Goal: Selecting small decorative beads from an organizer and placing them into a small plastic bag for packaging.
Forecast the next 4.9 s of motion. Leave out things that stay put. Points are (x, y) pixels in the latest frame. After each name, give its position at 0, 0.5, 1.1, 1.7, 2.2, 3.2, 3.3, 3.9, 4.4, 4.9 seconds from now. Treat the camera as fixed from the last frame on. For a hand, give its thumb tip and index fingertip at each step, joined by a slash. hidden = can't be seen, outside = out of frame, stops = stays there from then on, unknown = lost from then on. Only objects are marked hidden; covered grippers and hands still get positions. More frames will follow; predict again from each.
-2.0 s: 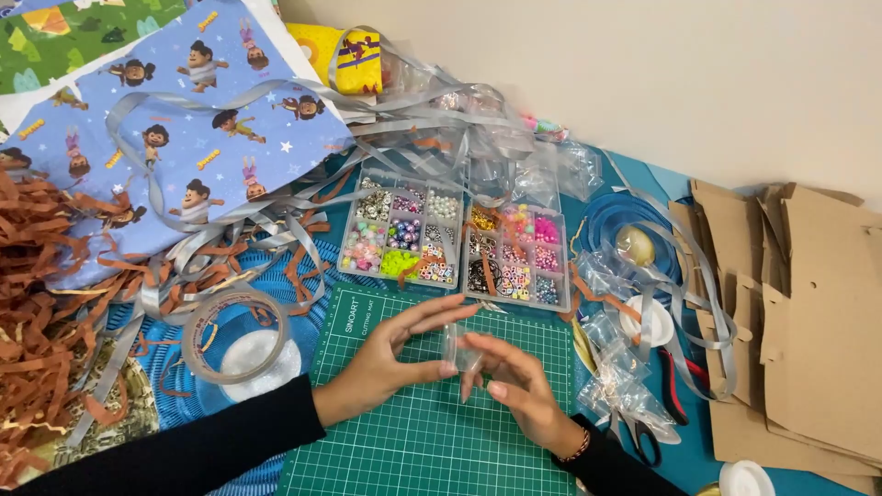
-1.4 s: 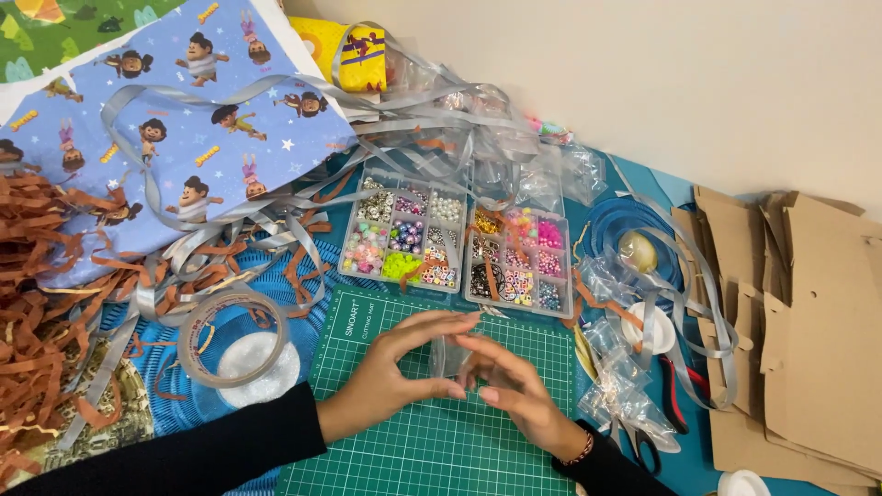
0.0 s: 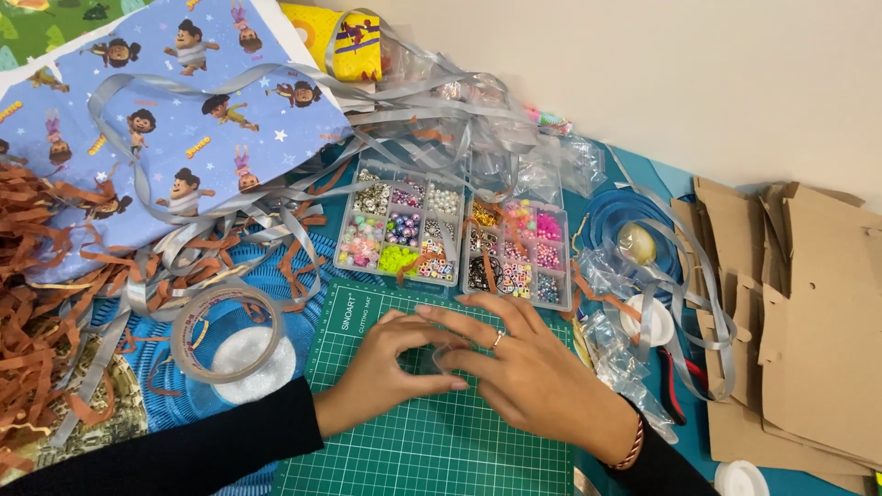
small clear plastic bag: (446, 360) (449, 351) (449, 358) (451, 360) (456, 364) (450, 360) (451, 360) (462, 361) (490, 366) (491, 362)
brown paper strip: (416, 263) (416, 263) (420, 261) (420, 264) (530, 91) hidden hidden hidden hidden hidden
brown paper strip: (489, 271) (489, 271) (489, 271) (489, 271) (489, 271) (489, 271) (489, 271) (489, 271) (489, 254) (559, 69)
silver satin ribbon: (412, 165) (412, 165) (412, 165) (412, 165) (412, 165) (323, 105) (329, 115) (370, 121) stops
left hand: (464, 387)/(466, 349) (459, 368)/(463, 326) (459, 369)/(471, 348) (457, 367)/(470, 346) (459, 376)/(473, 355) (459, 377)/(472, 350) (459, 377)/(473, 347) (461, 383)/(475, 335) (495, 385)/(509, 348) (495, 380)/(510, 348)
right hand: (463, 374)/(443, 362) (461, 372)/(440, 353) (427, 260)/(428, 242) (438, 255)/(442, 255) (529, 101)/(535, 101) (350, 120)/(320, 111) (360, 126)/(325, 113) (547, 224)/(526, 222) (473, 249)/(478, 246) (556, 74)/(549, 80)

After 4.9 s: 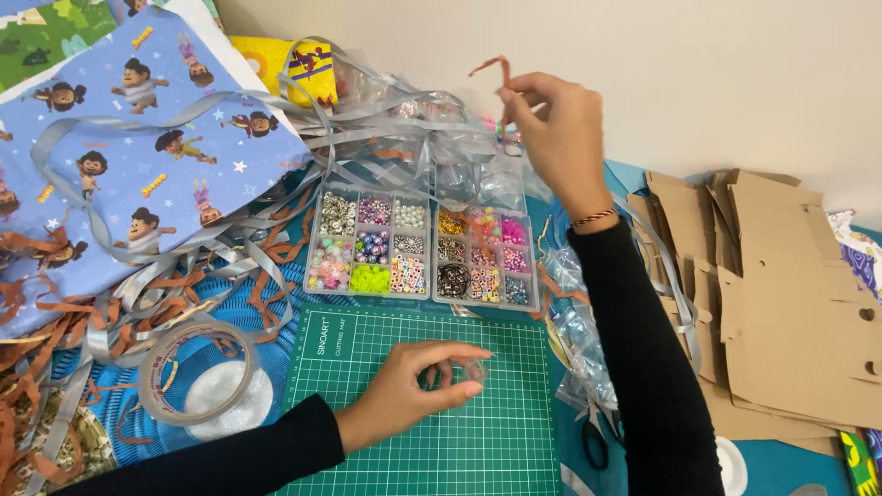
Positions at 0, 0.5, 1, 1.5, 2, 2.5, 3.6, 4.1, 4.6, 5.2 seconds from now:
small clear plastic bag: (471, 371) (470, 373) (470, 375) (473, 378) (472, 378) (458, 364) (459, 353) (449, 330) stops
small brown paper scrap: (480, 234) (480, 234) (483, 228) (479, 222) (474, 217) (589, 188) (562, 191) stops
left hand: (476, 388)/(488, 354) (476, 389)/(488, 354) (473, 394)/(483, 361) (474, 395)/(486, 362) (476, 395)/(487, 363) (452, 357)/(472, 373) (458, 372)/(467, 336) (451, 353)/(458, 306) (450, 356)/(451, 315) (455, 354)/(453, 307)
right hand: (503, 90)/(498, 95) (479, 186)/(456, 173) (488, 234)/(491, 235) (485, 219)/(486, 222) (480, 221)/(482, 224) (613, 180)/(617, 189) (493, 290)/(495, 294) (496, 284)/(497, 287) (474, 316)/(463, 315) (468, 321)/(459, 321)

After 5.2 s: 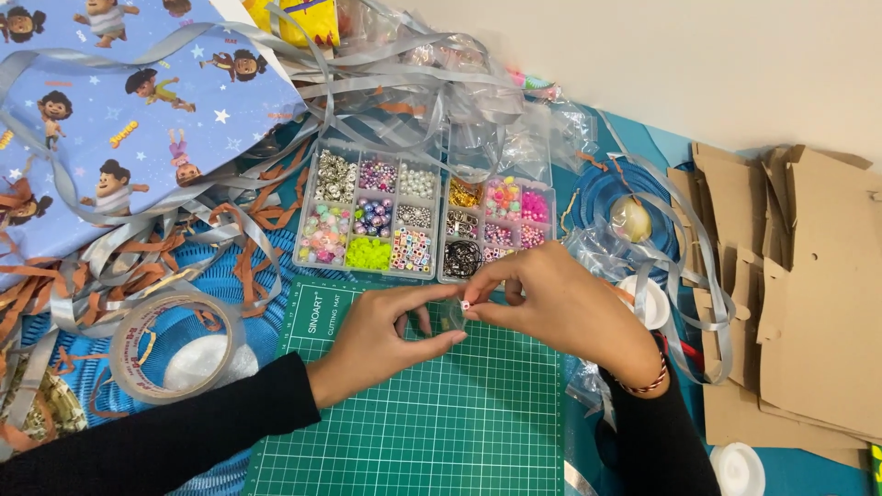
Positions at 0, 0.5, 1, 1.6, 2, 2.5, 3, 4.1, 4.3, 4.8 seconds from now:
right hand: (476, 308)/(466, 307) (475, 309)/(464, 312) (474, 309)/(461, 311) (512, 265)/(506, 263) (487, 279)/(487, 277) (479, 213)/(478, 212) (510, 228)/(505, 224) (527, 244)/(522, 238) (537, 247)/(532, 246) (512, 258)/(507, 266)

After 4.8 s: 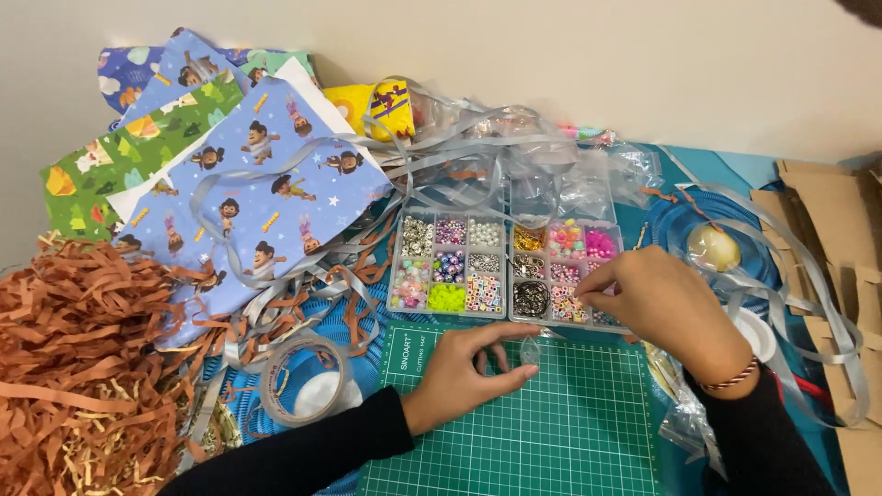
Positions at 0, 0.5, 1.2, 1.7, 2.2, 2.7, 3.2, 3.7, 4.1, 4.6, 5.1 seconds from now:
right hand: (581, 295)/(577, 303) (567, 310)/(566, 293) (570, 299)/(568, 299) (541, 345)/(531, 339) (538, 351)/(535, 347) (531, 351)/(522, 350) (537, 351)/(524, 337) (534, 328)/(524, 332) (569, 308)/(569, 309) (559, 297)/(560, 299) (562, 297)/(558, 298)

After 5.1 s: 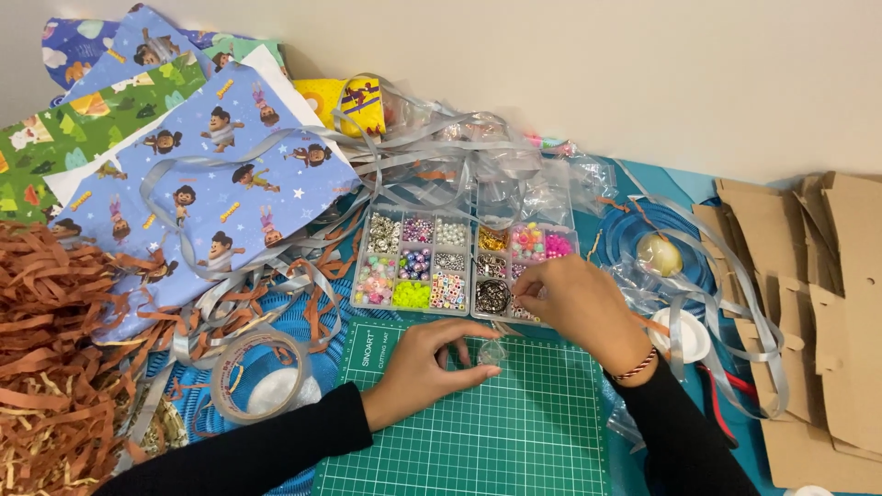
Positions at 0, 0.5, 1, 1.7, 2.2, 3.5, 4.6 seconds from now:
right hand: (522, 298)/(518, 299) (503, 326)/(500, 329) (524, 302)/(526, 316) (496, 335)/(487, 336) (527, 303)/(521, 305) (507, 340)/(503, 343) (535, 286)/(518, 246)

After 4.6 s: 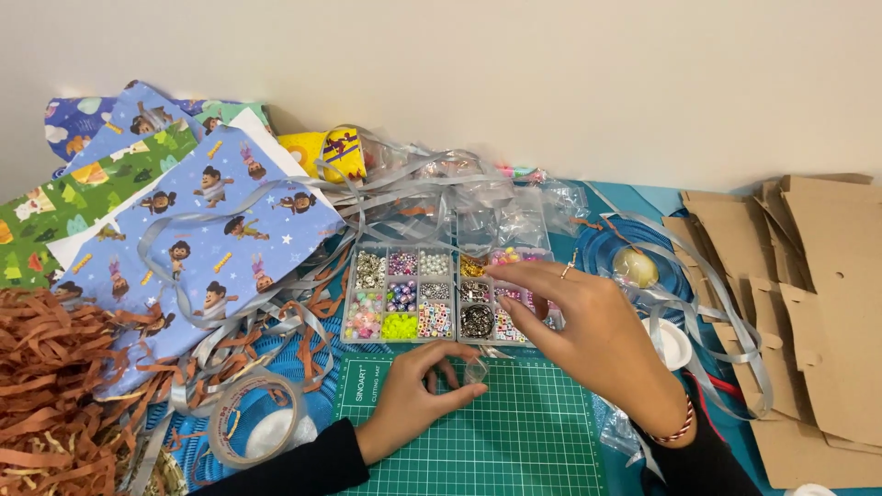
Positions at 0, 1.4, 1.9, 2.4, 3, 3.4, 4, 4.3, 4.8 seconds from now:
small white letter bead: hidden hidden hidden hidden hidden hidden (498, 326) (483, 352) hidden
right hand: (505, 306)/(487, 269) (525, 309)/(513, 317) (508, 314)/(514, 325) (484, 361)/(476, 355) (514, 327)/(511, 325) (506, 322)/(506, 330) (502, 326)/(502, 331) (480, 360)/(473, 346) (513, 332)/(512, 327)

